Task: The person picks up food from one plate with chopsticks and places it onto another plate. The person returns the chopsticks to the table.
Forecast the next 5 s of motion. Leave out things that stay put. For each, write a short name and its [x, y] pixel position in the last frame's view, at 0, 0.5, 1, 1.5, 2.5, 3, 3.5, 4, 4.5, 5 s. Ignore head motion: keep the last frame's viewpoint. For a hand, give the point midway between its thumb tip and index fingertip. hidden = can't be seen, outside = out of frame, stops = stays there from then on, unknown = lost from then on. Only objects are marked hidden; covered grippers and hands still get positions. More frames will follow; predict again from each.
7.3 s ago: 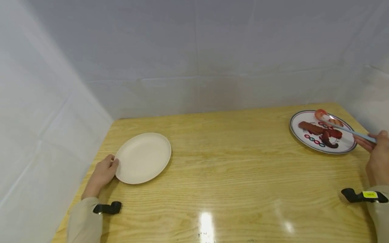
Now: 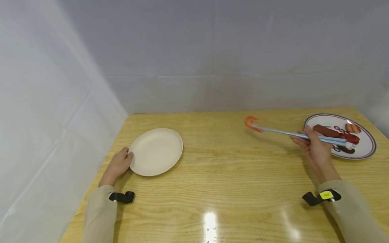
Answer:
pair of light blue chopsticks: hidden [292, 135] [281, 136] [272, 136] [259, 136] [250, 137] [241, 139] [231, 141] [221, 144] [211, 148]
orange shrimp: hidden [244, 125] [236, 127] [227, 129] [215, 131] [208, 133] [199, 137] [190, 141] [180, 145] [171, 152]

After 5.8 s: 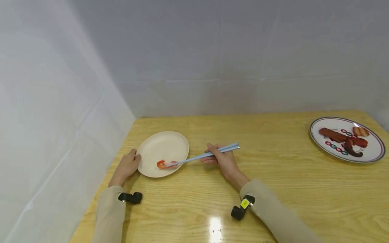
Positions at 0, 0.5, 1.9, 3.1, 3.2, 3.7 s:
pair of light blue chopsticks: [203, 156] [211, 150] [231, 141] [275, 129] [279, 129] [293, 129]
orange shrimp: [165, 165] [176, 162] stops
right hand: [202, 147] [208, 143] [227, 134] [272, 123] [275, 122] [287, 122]

